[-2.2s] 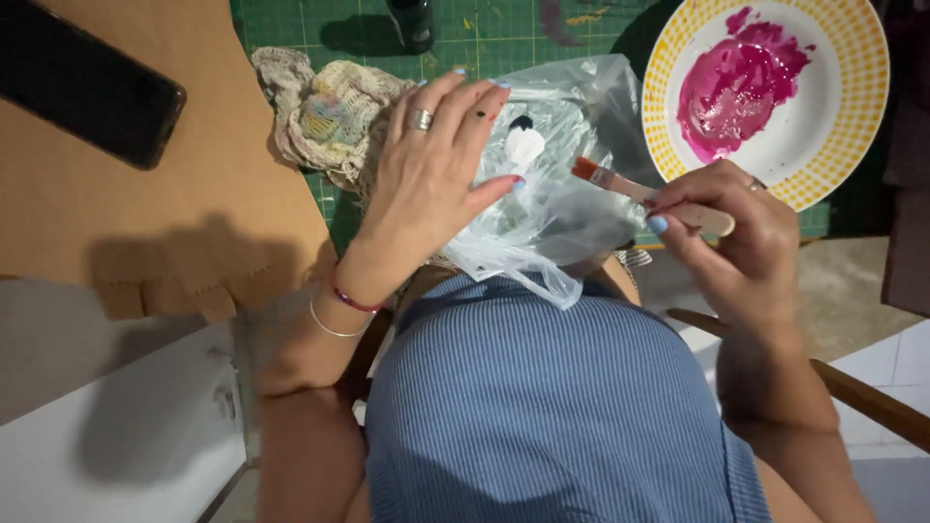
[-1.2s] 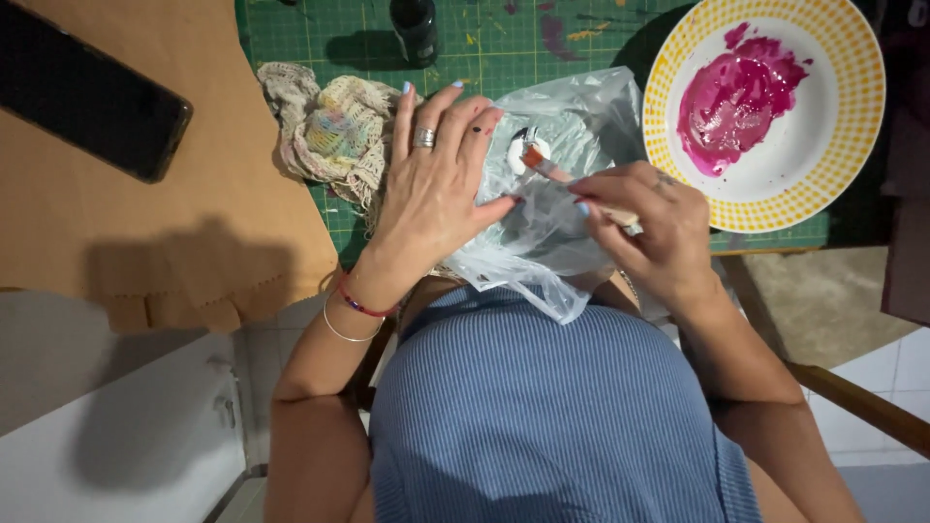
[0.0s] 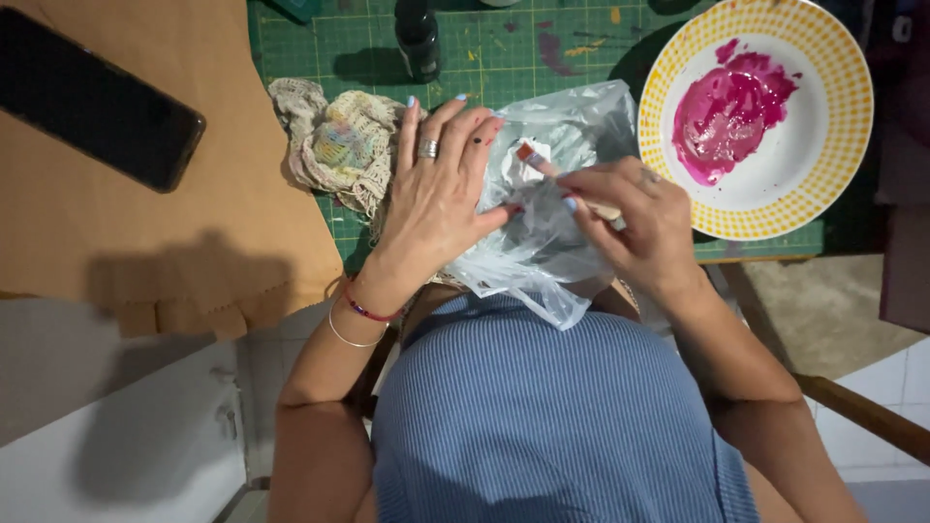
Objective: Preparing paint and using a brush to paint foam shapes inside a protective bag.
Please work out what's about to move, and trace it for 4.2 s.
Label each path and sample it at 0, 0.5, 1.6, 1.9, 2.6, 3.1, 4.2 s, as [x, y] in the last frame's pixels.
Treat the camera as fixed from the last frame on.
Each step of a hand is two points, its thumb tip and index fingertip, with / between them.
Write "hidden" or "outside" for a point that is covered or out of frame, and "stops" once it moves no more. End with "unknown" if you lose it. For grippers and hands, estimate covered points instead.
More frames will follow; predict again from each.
flat paintbrush with wooden handle: [570, 186] [595, 188] [563, 187] [572, 195] [563, 183] [583, 186] [568, 198]
right hand: [577, 199]/[569, 185] [600, 201]/[589, 191] [565, 207]/[562, 184] [574, 217]/[570, 192] [575, 199]/[568, 184] [588, 197]/[579, 184] [581, 205]/[571, 192]

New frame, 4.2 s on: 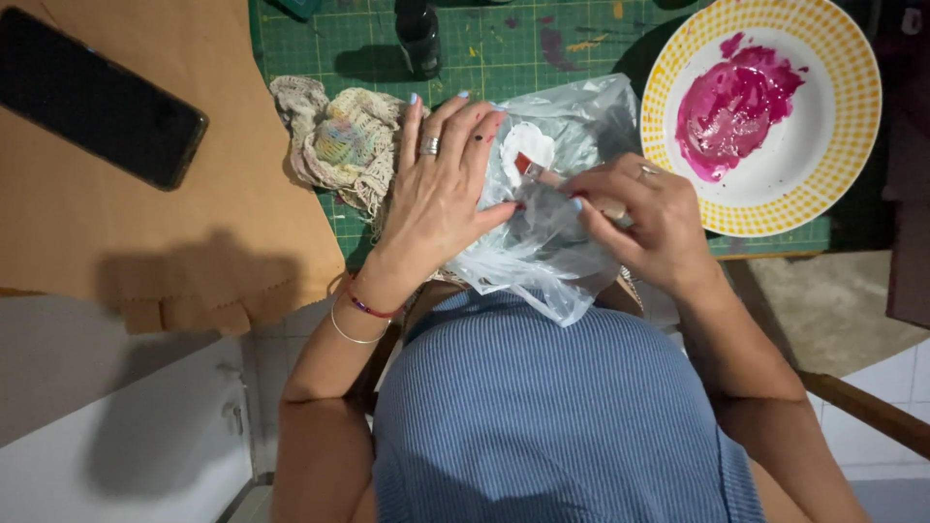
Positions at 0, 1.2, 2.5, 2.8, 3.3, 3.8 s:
flat paintbrush with wooden handle: [571, 190] [574, 174] [593, 181] [594, 181] [580, 178] [578, 181]
left hand: [516, 208]/[496, 111] [514, 209]/[495, 109] [514, 208]/[494, 109] [514, 206]/[493, 109] [495, 157]/[467, 99] [415, 39]/outside
right hand: [584, 197]/[575, 184] [580, 189]/[571, 175] [598, 190]/[590, 178] [602, 194]/[589, 183] [591, 207]/[587, 187] [594, 220]/[589, 203]

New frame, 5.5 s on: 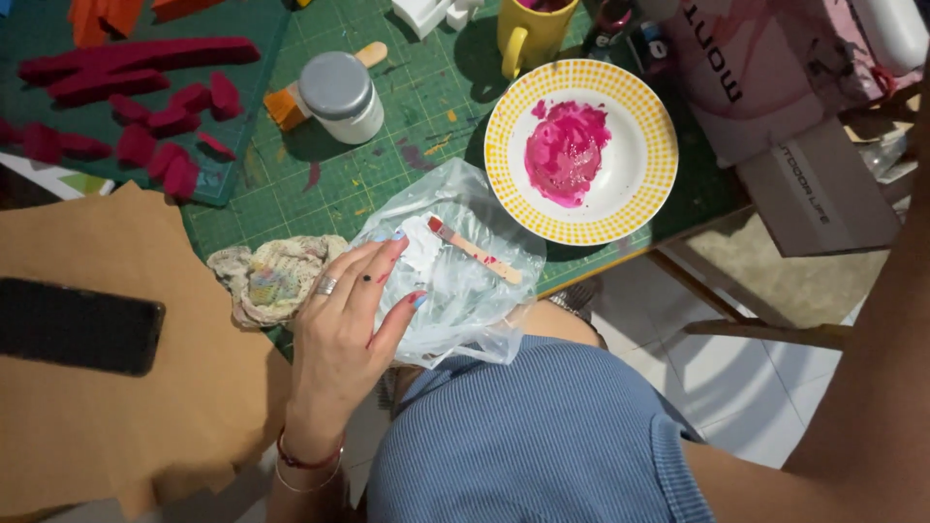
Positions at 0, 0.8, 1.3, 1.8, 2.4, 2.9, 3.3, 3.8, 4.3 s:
small black paint bottle: hidden hidden [234, 225] [328, 119] [354, 92] [437, 163] [440, 169] [425, 194] [428, 194]
left hand: [417, 290]/[401, 243] [405, 295]/[388, 244] [104, 312]/[81, 181] [133, 331]/[204, 267] [333, 197]/[247, 135] [386, 216]/[369, 219] [383, 225]/[389, 234] [359, 227]/[372, 246] [365, 229]/[372, 248]

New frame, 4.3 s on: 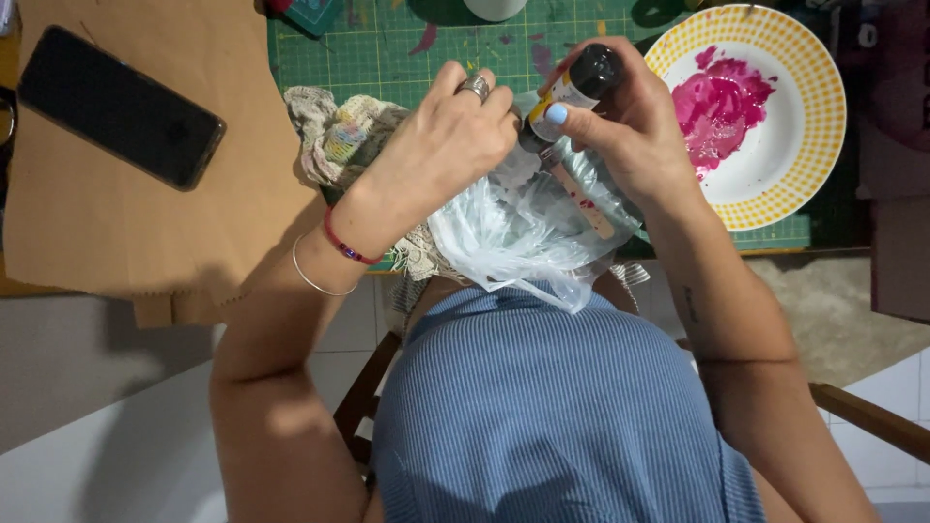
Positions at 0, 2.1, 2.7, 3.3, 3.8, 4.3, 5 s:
flat paintbrush with wooden handle: [578, 195] [580, 172] [574, 181] [572, 170] [559, 169] [571, 180] [566, 181]
small black paint bottle: [570, 97] hidden [427, 27] stops
translucent plastic bag: [533, 215] [533, 215] [524, 188] [523, 185] [521, 187] [518, 191] [520, 197]
right hand: [549, 111]/[570, 66] [597, 192]/[580, 164] [588, 201]/[586, 186] [576, 194]/[575, 180] [572, 194]/[568, 181] [585, 190]/[584, 186] [573, 195]/[569, 177]

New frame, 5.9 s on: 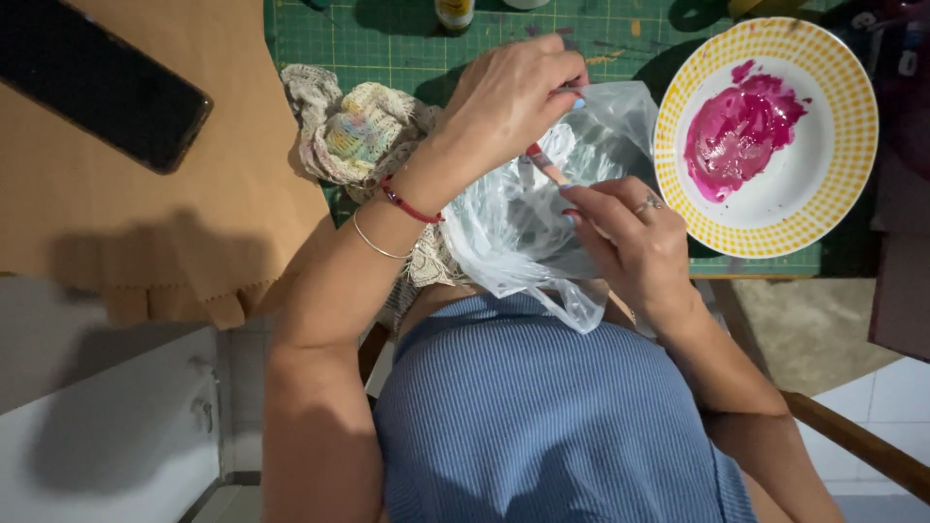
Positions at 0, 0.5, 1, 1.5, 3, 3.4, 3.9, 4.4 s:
flat paintbrush with wooden handle: [570, 189] [596, 205] [592, 203] [600, 195] [594, 192] [608, 183] [606, 185] [588, 189]
translucent plastic bag: [538, 206] [539, 205] [542, 202] [552, 194] stops
left hand: [576, 91]/[569, 94] [574, 90]/[566, 95] [573, 94]/[573, 83] [493, 205]/[505, 203] [503, 203]/[494, 215] stops
right hand: [578, 213]/[570, 191] [612, 222]/[601, 207] [600, 220]/[592, 209] [614, 210]/[607, 200] [593, 209]/[589, 187] [606, 202]/[601, 181] [612, 207]/[604, 186] [591, 208]/[584, 187]

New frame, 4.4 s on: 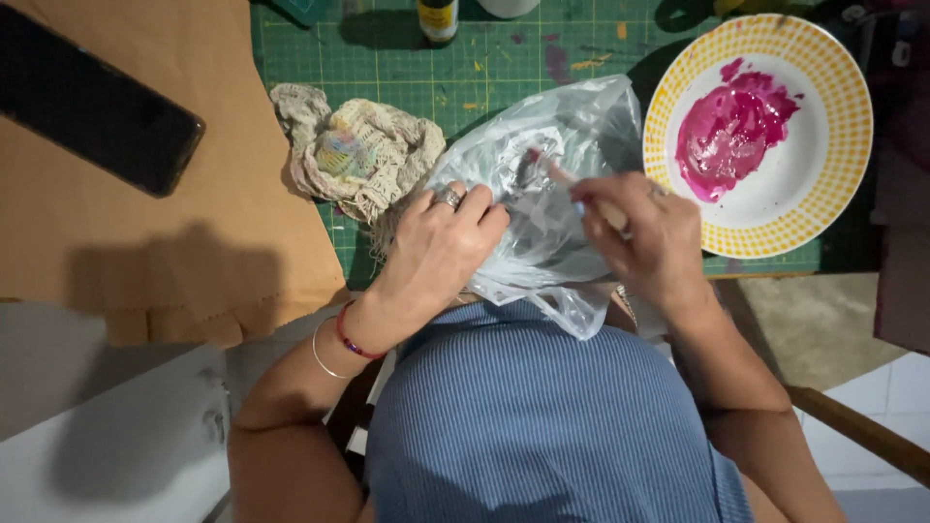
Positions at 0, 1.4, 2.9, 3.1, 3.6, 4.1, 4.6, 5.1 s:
flat paintbrush with wooden handle: [577, 189] [593, 195] [581, 185] [582, 175] [593, 173] [603, 177] [622, 170] [610, 126]
left hand: [492, 207]/[483, 224] [487, 207]/[483, 223] [490, 207]/[483, 225] [489, 206]/[483, 224] [489, 205]/[481, 225] [490, 208]/[482, 226] [525, 243]/[534, 224] [499, 239]/[537, 221]
right hand: [581, 208]/[573, 187] [587, 207]/[585, 188] [574, 200]/[575, 180] [579, 195]/[579, 173] [590, 190]/[590, 175] [609, 192]/[601, 178] [645, 180]/[630, 155] [622, 133]/[594, 129]

